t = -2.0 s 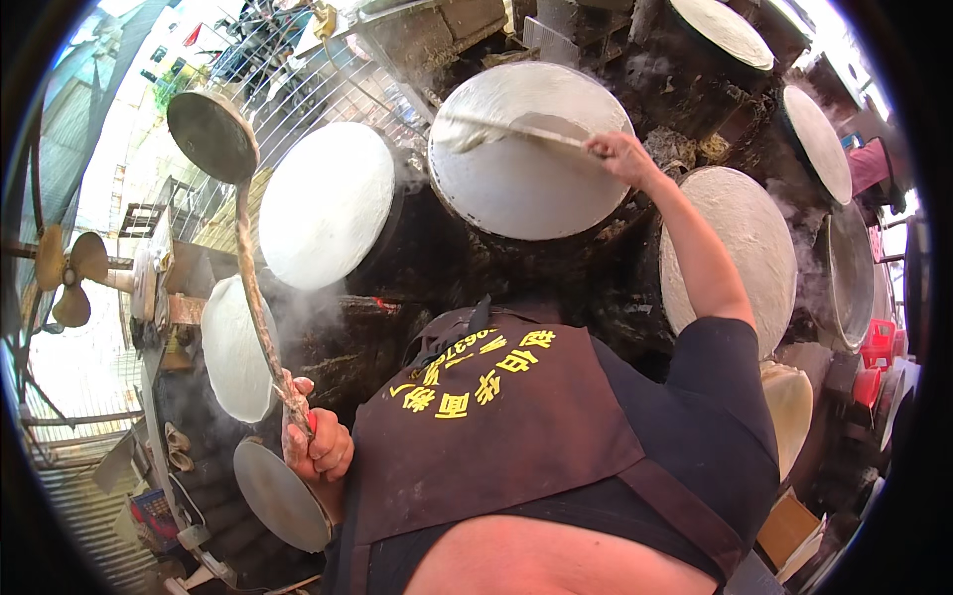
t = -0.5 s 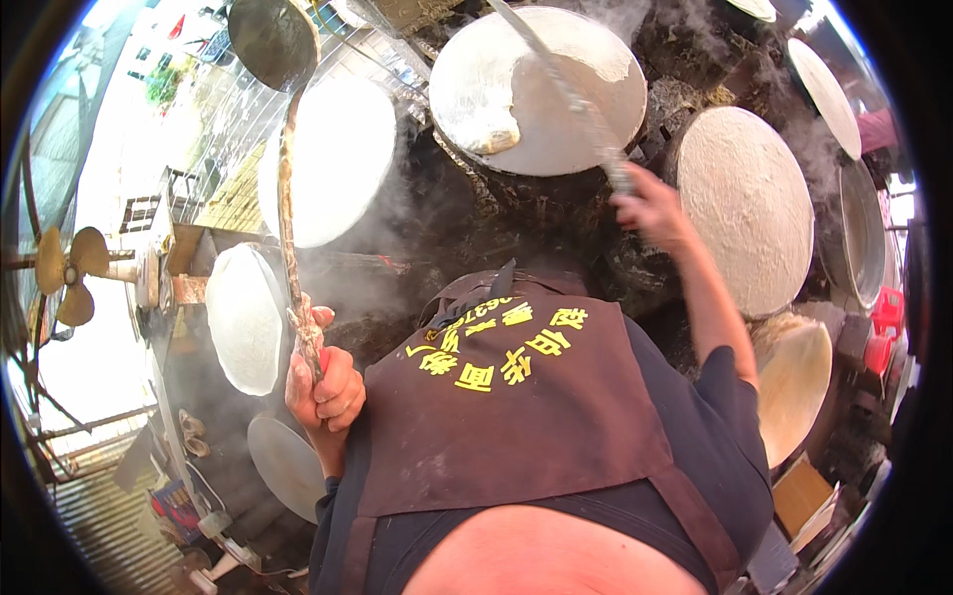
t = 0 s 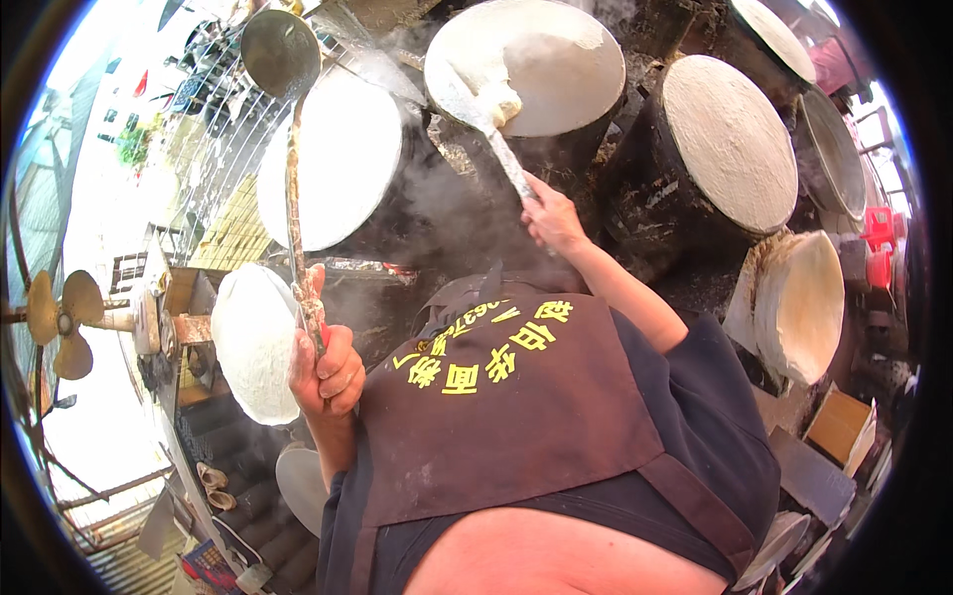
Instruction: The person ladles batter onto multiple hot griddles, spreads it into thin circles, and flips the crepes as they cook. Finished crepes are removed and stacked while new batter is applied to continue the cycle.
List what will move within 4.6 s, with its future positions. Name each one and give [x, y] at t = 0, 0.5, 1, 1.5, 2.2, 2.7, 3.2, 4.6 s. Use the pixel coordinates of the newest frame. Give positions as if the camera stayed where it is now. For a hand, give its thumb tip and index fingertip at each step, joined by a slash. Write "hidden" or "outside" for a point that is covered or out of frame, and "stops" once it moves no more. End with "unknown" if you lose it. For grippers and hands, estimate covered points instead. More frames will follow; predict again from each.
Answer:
long-handled metal ladle: [293, 186] [337, 185] [369, 162] [414, 121] [454, 71] [457, 73] [444, 98] [442, 140]
flat wooden spreader stick: [499, 144] [604, 151] [604, 144] [613, 129] [602, 53] [592, 57] [593, 80] [597, 108]
left hand: [293, 333]/[314, 277] [316, 335]/[346, 278] [345, 325]/[371, 268] [380, 301]/[407, 240] [416, 254]/[442, 197] [415, 239]/[443, 194] [405, 260]/[433, 211] [419, 199]/[437, 183]
right hand: [526, 202]/[521, 175] [614, 212]/[614, 184] [635, 213]/[628, 184] [638, 188]/[637, 160] [609, 85]/[606, 74] [597, 94]/[596, 78] [603, 114]/[594, 82] [626, 156]/[611, 123]

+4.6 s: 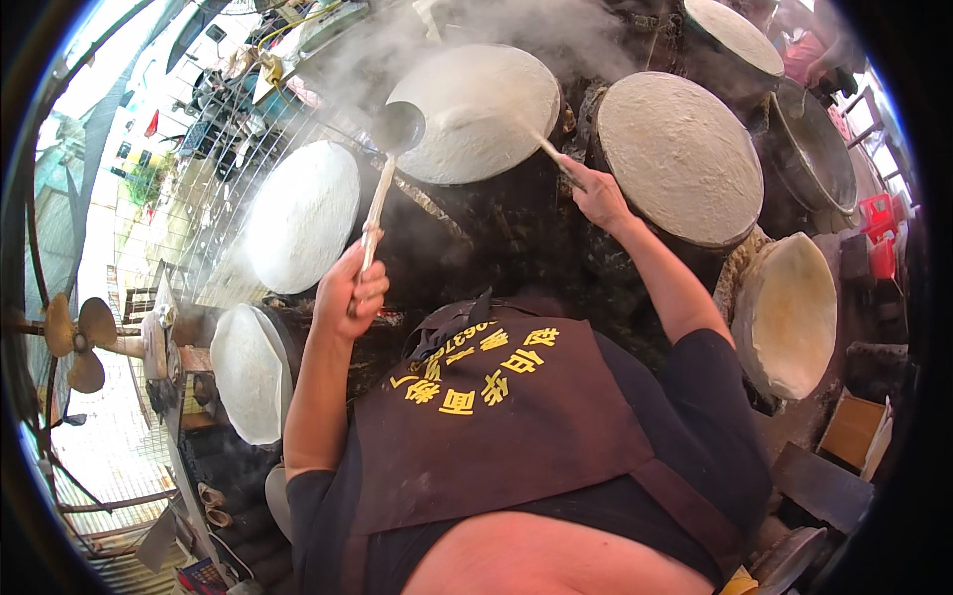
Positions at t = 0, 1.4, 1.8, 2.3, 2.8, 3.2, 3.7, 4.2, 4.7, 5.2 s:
long-handled metal ladle: [380, 193] [360, 248] [349, 304] [325, 433] [322, 499] [318, 511] [301, 517] [312, 491] [327, 467] [395, 468]
flat wooden spreader stick: [543, 144] [511, 185] [454, 204] [318, 345] [368, 569] [373, 566] [361, 565] [355, 559] [349, 546] [404, 571]
thin round cooked crepe: [249, 373] [249, 373] [249, 373] [249, 373] [249, 373] [249, 373] [242, 383] [411, 395] [633, 388] [770, 309]
left hand: [361, 246]/[379, 232] [352, 329]/[362, 300] [365, 382]/[361, 351] [363, 484]/[353, 456] [354, 542]/[354, 522] [358, 556]/[355, 538] [344, 562]/[340, 543] [341, 552]/[337, 529] [337, 540]/[347, 522] [389, 563]/[412, 541]
right hand: [576, 188]/[558, 158] [546, 237]/[535, 202] [560, 256]/[533, 230] [419, 369]/[382, 351] [351, 504]/[326, 496] [285, 375]/[277, 378] [262, 379]/[268, 381] [426, 396]/[427, 394] [707, 383]/[708, 378] [823, 351]/[823, 346]

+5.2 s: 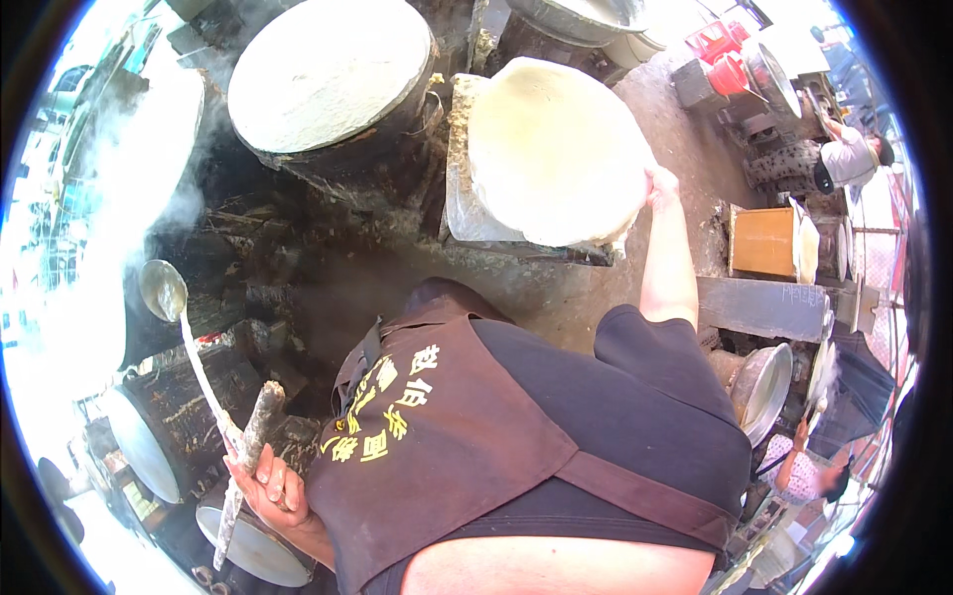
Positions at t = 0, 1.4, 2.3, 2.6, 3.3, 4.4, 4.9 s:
long-handled metal ladle: [198, 364] [420, 546] [395, 527] [426, 518] outside [289, 584] [207, 547]
flat wooden spreader stick: [246, 469] [318, 524] [291, 501] [284, 489] [314, 513] [228, 533] [185, 497]
left hand: [231, 462]/[239, 435] [442, 531]/[436, 541] [441, 534]/[418, 533] [461, 530]/[456, 520] outside [324, 594]/[313, 585] [222, 541]/[222, 540]
right hand: [642, 164]/[641, 161] [326, 490]/[317, 493] [311, 479]/[296, 479] [306, 458]/[292, 459] [302, 468]/[299, 479] [242, 487]/[232, 493] [195, 464]/[182, 475]

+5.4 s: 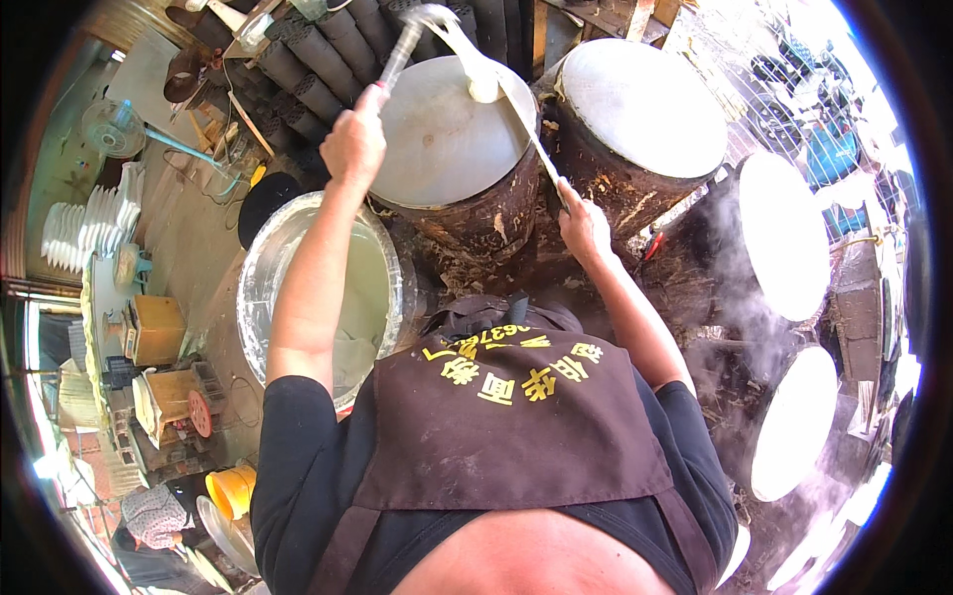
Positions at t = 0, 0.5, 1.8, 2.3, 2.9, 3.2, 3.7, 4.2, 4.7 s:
long-handled metal ladle: [399, 57] [329, 117] [191, 299] [216, 281] [227, 303] [228, 322] [235, 313] [251, 299] [262, 290]
flat wooden spreader stick: [533, 138] [504, 128] [435, 103] [411, 116] [435, 88] [435, 128] [437, 121] [429, 120] [484, 113]
left hand: [373, 117]/[375, 91] [321, 194]/[327, 171] [223, 379]/[229, 345] [248, 369]/[255, 334] [264, 391]/[270, 355] [276, 407]/[279, 372] [283, 404]/[284, 369] [295, 399]/[299, 364] [286, 381]/[299, 347]
right hand: [566, 213]/[560, 181] [516, 187]/[518, 158] [468, 138]/[452, 123] [467, 142]/[449, 129] [499, 101]/[481, 93] [515, 111]/[497, 108] [514, 90]/[498, 91] [512, 93]/[498, 92] [554, 189]/[542, 159]

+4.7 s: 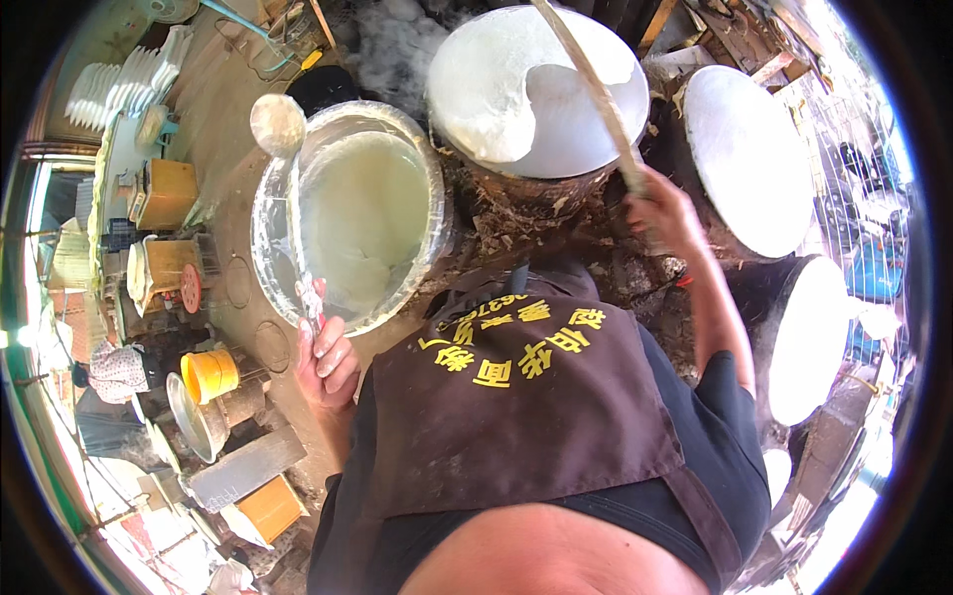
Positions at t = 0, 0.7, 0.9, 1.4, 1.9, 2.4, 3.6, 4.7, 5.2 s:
long-handled metal ladle: [295, 216] [277, 224] [274, 221] [298, 209] [318, 185] [355, 137] [439, 166] [542, 157] [408, 86]
flat wooden spreader stick: [596, 92] [553, 168] [583, 158] [602, 138] [607, 91] [598, 54] [574, 101] [545, 159] [502, 167]
left hand: [301, 323]/[322, 286] [267, 316]/[292, 282] [265, 319]/[289, 283] [284, 317]/[313, 281] [295, 316]/[328, 272] [313, 305]/[353, 257] [375, 305]/[419, 265] [564, 176]/[556, 194] [331, 161]/[386, 140]
right hand: [635, 203]/[635, 166] [575, 265]/[579, 230] [579, 231]/[586, 206] [627, 221]/[628, 197] [640, 165]/[641, 142] [625, 109]/[622, 95] [604, 154]/[593, 123] [566, 255]/[572, 217] [557, 254]/[546, 220]

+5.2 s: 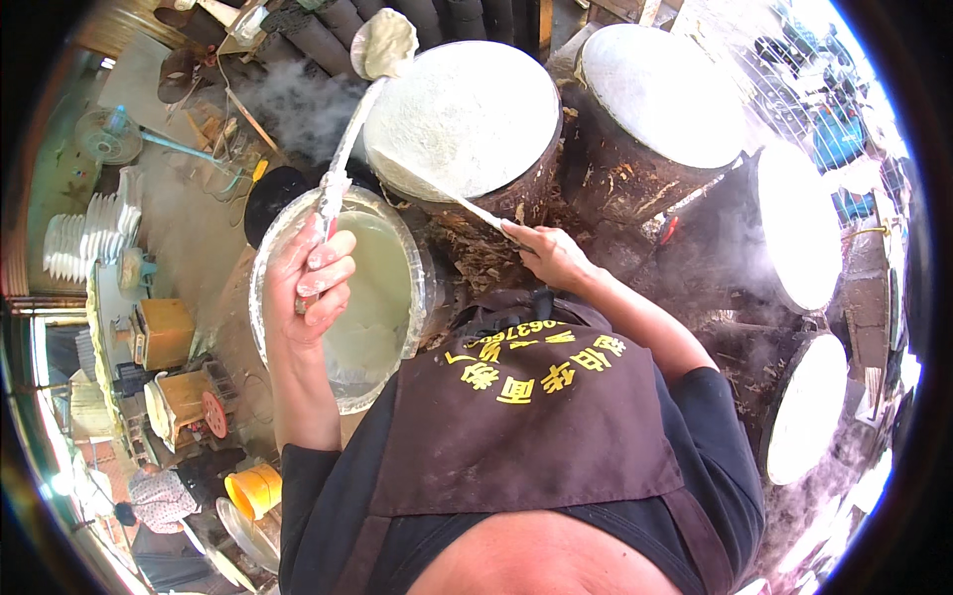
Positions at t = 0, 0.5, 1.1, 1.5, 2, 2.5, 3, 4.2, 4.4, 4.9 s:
long-handled metal ladle: [347, 146] [534, 102] [713, 109] [660, 1] [601, 16] [419, 35] [390, 29] [385, 35] [405, 49] [430, 65]
flat wooden spreader stick: [451, 196] [619, 149] [735, 181] [727, 152] [724, 130] [699, 107] [671, 90] [665, 84] [665, 88] [683, 85]
left hand: [308, 219]/[345, 192] [493, 142]/[510, 129] [693, 133]/[705, 102] [642, 40]/[644, 11] [558, 88]/[558, 61] [393, 130]/[403, 104] [361, 134]/[375, 105] [385, 177]/[404, 133] [410, 195]/[424, 153] [431, 214]/[449, 172]
right hand: [526, 251]/[505, 225] [641, 258]/[650, 220] [723, 237]/[737, 217] [715, 225]/[728, 203] [717, 181]/[725, 162] [697, 160]/[699, 139] [679, 147]/[680, 123] [694, 140]/[680, 117] [710, 147]/[696, 123] [719, 137]/[708, 115]

